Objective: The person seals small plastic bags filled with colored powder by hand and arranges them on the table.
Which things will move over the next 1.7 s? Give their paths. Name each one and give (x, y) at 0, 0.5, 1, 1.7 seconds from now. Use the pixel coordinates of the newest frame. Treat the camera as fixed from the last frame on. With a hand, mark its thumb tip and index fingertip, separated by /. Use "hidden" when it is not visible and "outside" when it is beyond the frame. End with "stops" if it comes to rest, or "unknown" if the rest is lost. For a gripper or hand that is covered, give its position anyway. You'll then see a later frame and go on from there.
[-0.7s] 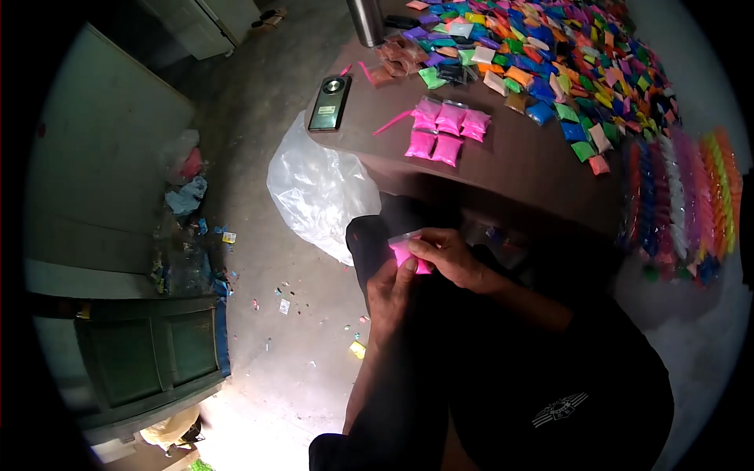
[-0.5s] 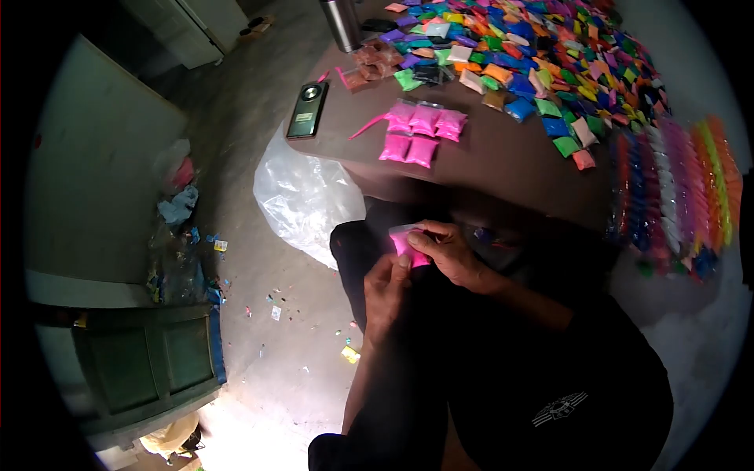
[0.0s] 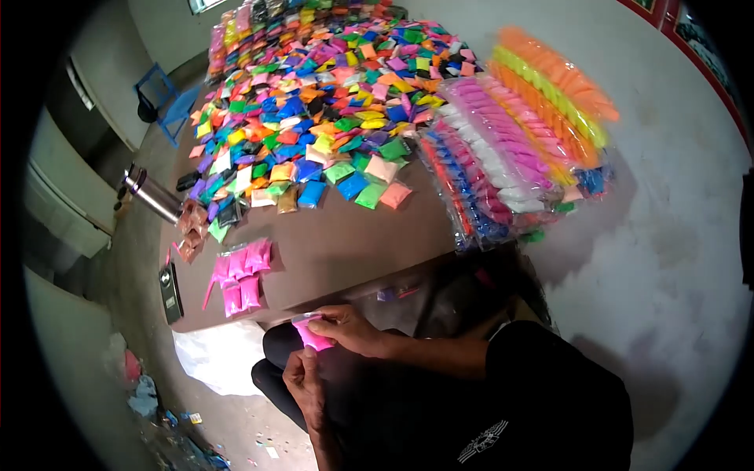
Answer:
small plastic bag of pink powder: (313, 333) (325, 329) (337, 323) (314, 282)
left hand: (306, 348)/(319, 365) (314, 326)/(323, 332) (319, 312)/(323, 325) (305, 276)/(309, 278)
right hand: (310, 326)/(304, 328) (324, 322)/(314, 316) (334, 311)/(329, 309) (313, 271)/(308, 269)

